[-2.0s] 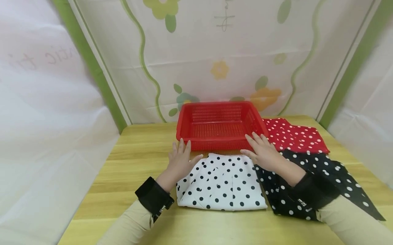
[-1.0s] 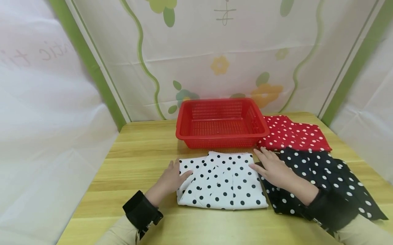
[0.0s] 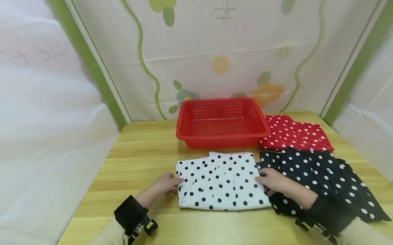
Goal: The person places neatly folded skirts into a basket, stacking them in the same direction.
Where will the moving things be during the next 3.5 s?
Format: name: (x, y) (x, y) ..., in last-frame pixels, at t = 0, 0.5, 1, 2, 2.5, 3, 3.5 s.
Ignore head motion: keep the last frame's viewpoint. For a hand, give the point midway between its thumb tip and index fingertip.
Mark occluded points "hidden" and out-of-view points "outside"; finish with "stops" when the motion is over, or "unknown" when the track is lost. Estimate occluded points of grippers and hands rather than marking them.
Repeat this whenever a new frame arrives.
white skirt with black polka dots: (222, 181) (221, 181) (220, 175) (226, 173) (225, 173) (225, 171) hidden
left hand: (177, 180) (182, 182) (178, 171) (179, 170) stops
right hand: (258, 178) (257, 179) (259, 174) (269, 168) (268, 168) (269, 164) unknown

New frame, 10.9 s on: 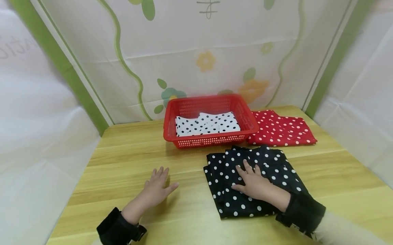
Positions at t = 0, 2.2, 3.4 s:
black skirt with white polka dots: (254, 181) (223, 182) (228, 174)
left hand: (172, 177) (176, 180) (176, 166)

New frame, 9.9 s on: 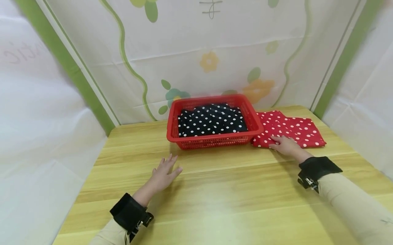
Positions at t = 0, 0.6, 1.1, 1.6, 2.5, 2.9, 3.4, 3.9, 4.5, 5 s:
red skirt with white polka dots: (287, 131) (290, 134) (292, 139) (292, 140) (298, 154) (298, 155) (299, 167) (297, 171) (293, 175) (274, 182)
right hand: (272, 142) (275, 147) (278, 152) (275, 144) (283, 161) (284, 162) (286, 176) (285, 178) (278, 181) (258, 188)

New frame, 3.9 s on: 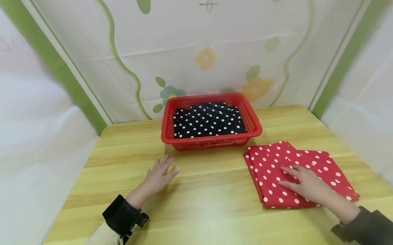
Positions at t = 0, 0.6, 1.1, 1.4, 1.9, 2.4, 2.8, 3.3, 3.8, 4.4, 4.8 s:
red skirt with white polka dots: (297, 175) (292, 179) (273, 186) (267, 187) (260, 188) (250, 188) (250, 188) (237, 189) (229, 191) (224, 188) (221, 187)
right hand: (284, 181) (277, 185) (257, 192) (253, 190) (264, 188) (263, 178) (285, 178) (272, 176) (268, 178) (264, 172) (267, 165)

